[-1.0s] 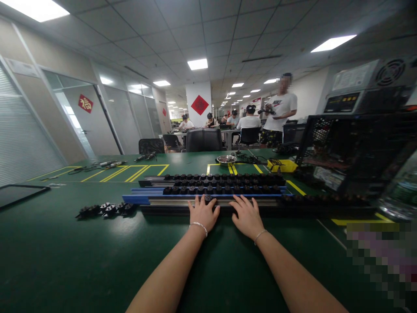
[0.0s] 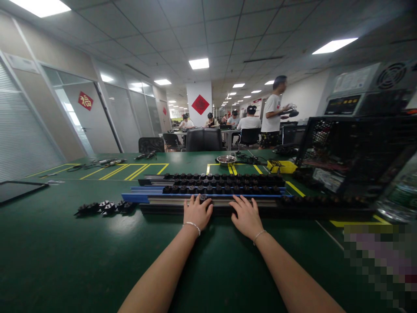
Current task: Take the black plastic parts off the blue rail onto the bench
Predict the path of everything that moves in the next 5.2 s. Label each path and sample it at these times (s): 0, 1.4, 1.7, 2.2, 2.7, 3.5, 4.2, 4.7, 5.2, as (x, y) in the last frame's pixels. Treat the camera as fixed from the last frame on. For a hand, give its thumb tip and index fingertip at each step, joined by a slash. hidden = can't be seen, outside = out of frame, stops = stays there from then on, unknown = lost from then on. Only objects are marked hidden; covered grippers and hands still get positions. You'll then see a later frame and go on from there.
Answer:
black plastic socket clip: (203, 198) (194, 199) (193, 199) (190, 198) (189, 198) (184, 198) (180, 198) (173, 198) (171, 198)
left hand: (212, 206)/(211, 199) (203, 204)/(203, 199) (201, 204)/(201, 200) (199, 204)/(199, 200) (197, 204)/(196, 200) (192, 204)/(192, 200) (186, 203)/(187, 199) (179, 202)/(181, 199) (177, 202)/(179, 198)

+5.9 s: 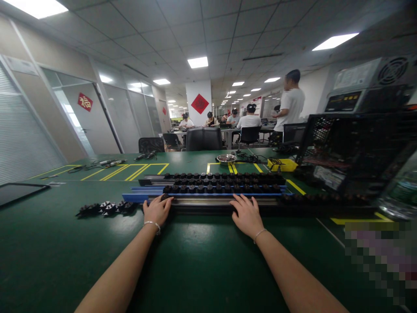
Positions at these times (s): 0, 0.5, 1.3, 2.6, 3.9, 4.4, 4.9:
black plastic socket clip: (165, 197) (162, 197) (159, 197) (149, 197) (140, 196) (71, 218) (68, 224)
left hand: (170, 200)/(173, 198) (168, 200)/(171, 198) (164, 200)/(168, 197) (153, 201)/(158, 198) (142, 201)/(148, 198) (87, 208)/(83, 216) unknown

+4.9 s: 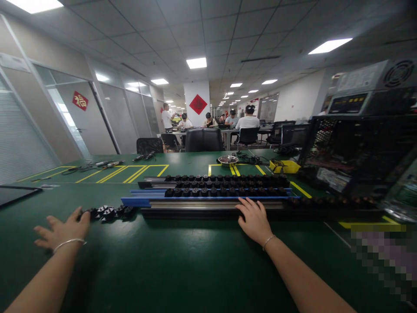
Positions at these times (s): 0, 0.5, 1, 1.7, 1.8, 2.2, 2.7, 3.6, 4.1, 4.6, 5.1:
black plastic socket clip: (63, 232) (59, 242) stops
black plastic socket clip: hidden hidden hidden (289, 202) (288, 202) (287, 202) (288, 202) (284, 202) (280, 203) (276, 203) (273, 203)
right hand: (242, 216)/(236, 208) (241, 211)/(237, 207) (255, 204)/(255, 198) (283, 203)/(291, 194) (283, 203)/(292, 194) (283, 204)/(292, 196) (283, 204)/(292, 198) (280, 202)/(286, 197) (276, 202)/(282, 197) (272, 202)/(276, 197) (268, 202)/(272, 197)

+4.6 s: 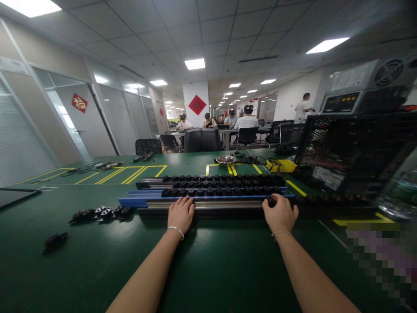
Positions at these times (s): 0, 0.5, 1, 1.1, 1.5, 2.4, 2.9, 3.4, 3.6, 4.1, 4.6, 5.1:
black plastic socket clip: (272, 202) (268, 202) (267, 202) (266, 202) (265, 202) (262, 202) (261, 202) (259, 202) (259, 202) (257, 203) (254, 203) (251, 203)
right hand: (267, 200)/(272, 196) (264, 201)/(268, 196) (263, 202)/(266, 197) (263, 202)/(266, 197) (260, 201)/(264, 197) (257, 202)/(260, 198) (255, 201)/(259, 198) (254, 202)/(257, 198) (253, 202)/(256, 198) (251, 202)/(253, 198) (248, 203)/(251, 199) (247, 203)/(249, 200)

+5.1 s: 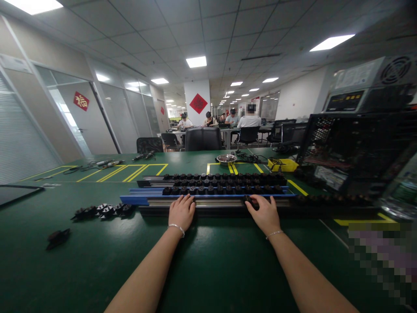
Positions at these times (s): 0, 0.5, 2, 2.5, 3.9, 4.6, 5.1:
black plastic socket clip: (251, 202) (246, 201) (229, 201) (229, 201) (225, 204) (222, 201) (221, 200)
left hand: (194, 204)/(194, 197) (193, 203)/(194, 197) (194, 204)/(194, 197) (193, 204)/(193, 197) (223, 214)/(223, 202) (224, 218)/(229, 203) (224, 217)/(227, 202)
right hand: (247, 202)/(249, 199) (246, 203)/(246, 200) (238, 213)/(234, 202) (239, 214)/(233, 202) (236, 216)/(228, 202) (236, 216)/(230, 203) (237, 216)/(231, 204)

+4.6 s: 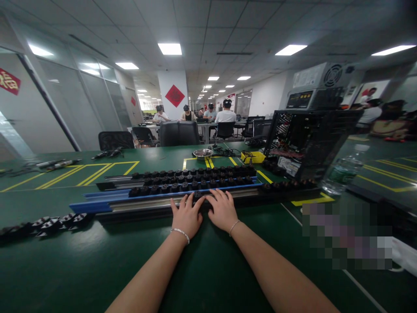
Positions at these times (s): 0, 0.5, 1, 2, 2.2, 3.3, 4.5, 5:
black plastic socket clip: (197, 197) (196, 195) (194, 196) (189, 196) (189, 196) (182, 197) (175, 197) (174, 198)
left hand: (199, 213)/(204, 198) (199, 212)/(202, 197) (200, 211)/(201, 196) (199, 210)/(197, 196) (198, 208)/(196, 196) (189, 204)/(190, 198) (182, 201)/(183, 199) (184, 202)/(183, 197)

